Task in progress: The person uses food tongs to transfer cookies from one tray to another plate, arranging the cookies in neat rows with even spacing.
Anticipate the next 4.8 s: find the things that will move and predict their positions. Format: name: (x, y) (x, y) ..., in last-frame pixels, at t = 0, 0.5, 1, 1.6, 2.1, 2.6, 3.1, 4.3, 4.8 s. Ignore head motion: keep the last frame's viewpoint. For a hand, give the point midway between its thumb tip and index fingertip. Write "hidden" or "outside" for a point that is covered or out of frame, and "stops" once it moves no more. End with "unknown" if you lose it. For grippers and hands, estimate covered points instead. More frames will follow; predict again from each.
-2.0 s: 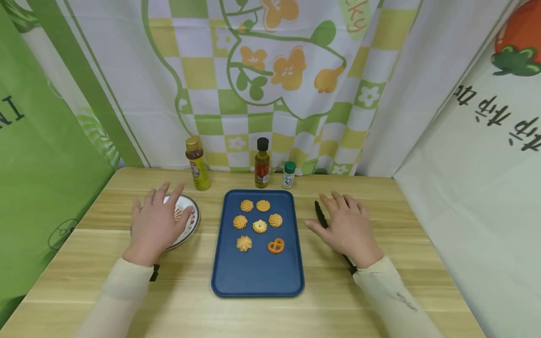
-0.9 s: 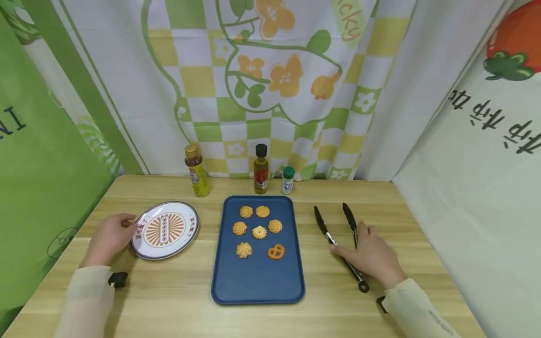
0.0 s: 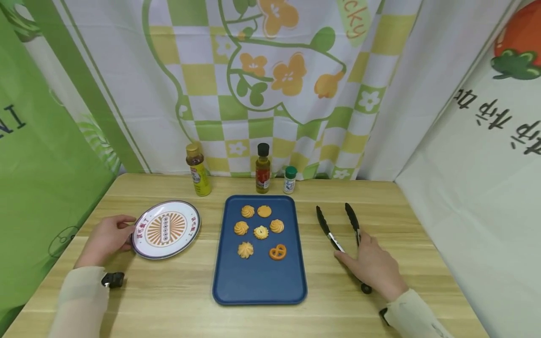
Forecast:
black and steel food tongs: (345, 243) (339, 242) (336, 238) (334, 235) (319, 229) (296, 224) (275, 222) (264, 223) (263, 223)
right hand: (352, 239) (354, 238) (353, 236) (354, 237) (343, 230) (318, 223) (293, 220) (280, 223) (279, 223)

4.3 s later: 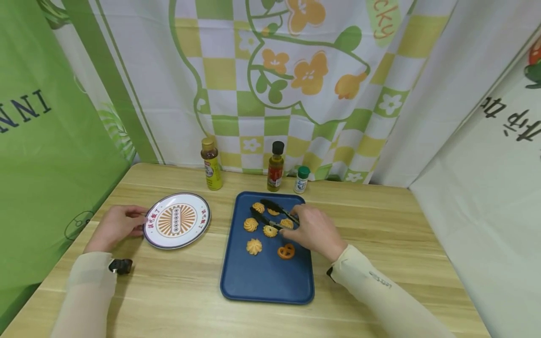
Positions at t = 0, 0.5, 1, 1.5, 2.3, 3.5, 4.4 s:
black and steel food tongs: (287, 223) (285, 222) (284, 222) (271, 218) (234, 217) (193, 216) (199, 219)
golden swirl cookie: (258, 207) (257, 208) (256, 208) (243, 204) (206, 203) (170, 208) (170, 209)
right hand: (290, 223) (289, 222) (288, 221) (274, 219) (238, 218) (201, 220) (208, 223)

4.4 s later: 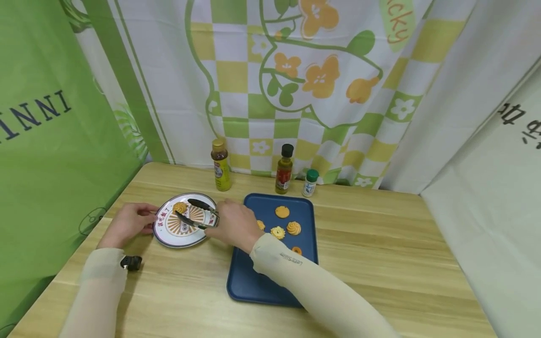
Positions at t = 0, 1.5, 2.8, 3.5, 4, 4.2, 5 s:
black and steel food tongs: (208, 219) (294, 229) (311, 227) (300, 223) (291, 221) (287, 220) (263, 215)
flat round golden cookie: (282, 211) (282, 211) (283, 210) (272, 207) (264, 205) (260, 204) (236, 200)
right hand: (217, 223) (296, 229) (314, 226) (305, 223) (296, 222) (292, 221) (269, 215)

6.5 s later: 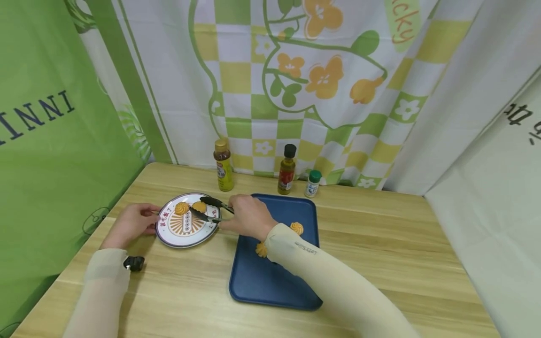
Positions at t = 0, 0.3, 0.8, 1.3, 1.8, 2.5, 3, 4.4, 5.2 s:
black and steel food tongs: (223, 214) (223, 214) (220, 215) (224, 220) (245, 227) (272, 243) (292, 245) (292, 243) (273, 238)
golden swirl cookie: (259, 228) (259, 228) (259, 228) (259, 228) (259, 228) (259, 228) (259, 228) (260, 224) (240, 220)
right hand: (229, 217) (229, 216) (228, 218) (231, 222) (250, 227) (277, 243) (294, 244) (296, 242) (277, 237)

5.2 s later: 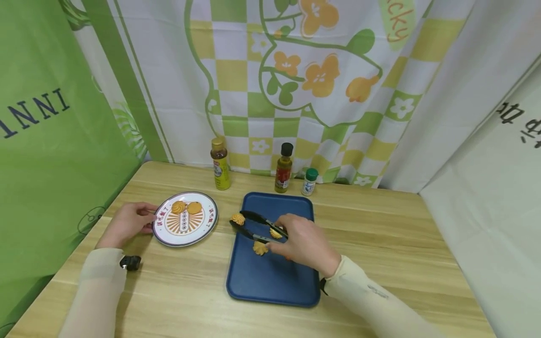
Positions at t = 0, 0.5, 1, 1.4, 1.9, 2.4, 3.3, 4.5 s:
black and steel food tongs: (270, 236) (244, 233) (228, 235) (208, 229) (191, 225) (189, 227) (198, 232) (254, 235)
golden swirl cookie: (238, 219) (213, 218) (196, 224) (179, 219) (166, 218) stops
right hand: (274, 235) (251, 235) (233, 237) (216, 232) (202, 230) (199, 231) (208, 235) (261, 235)

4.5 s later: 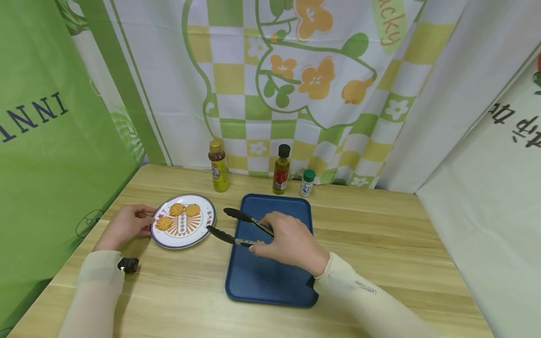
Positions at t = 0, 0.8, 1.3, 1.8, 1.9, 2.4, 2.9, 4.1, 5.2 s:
black and steel food tongs: (252, 236) (303, 246) (308, 251) (310, 251) (311, 251) (310, 250) (304, 248) (243, 238) (208, 231)
pale flower cookie with dark centre: (275, 232) (275, 232) (275, 232) (276, 232) (277, 232) (276, 231) (269, 228) (208, 224) (182, 222)
right hand: (259, 236) (305, 244) (310, 249) (312, 251) (313, 251) (313, 250) (306, 246) (246, 239) (215, 233)

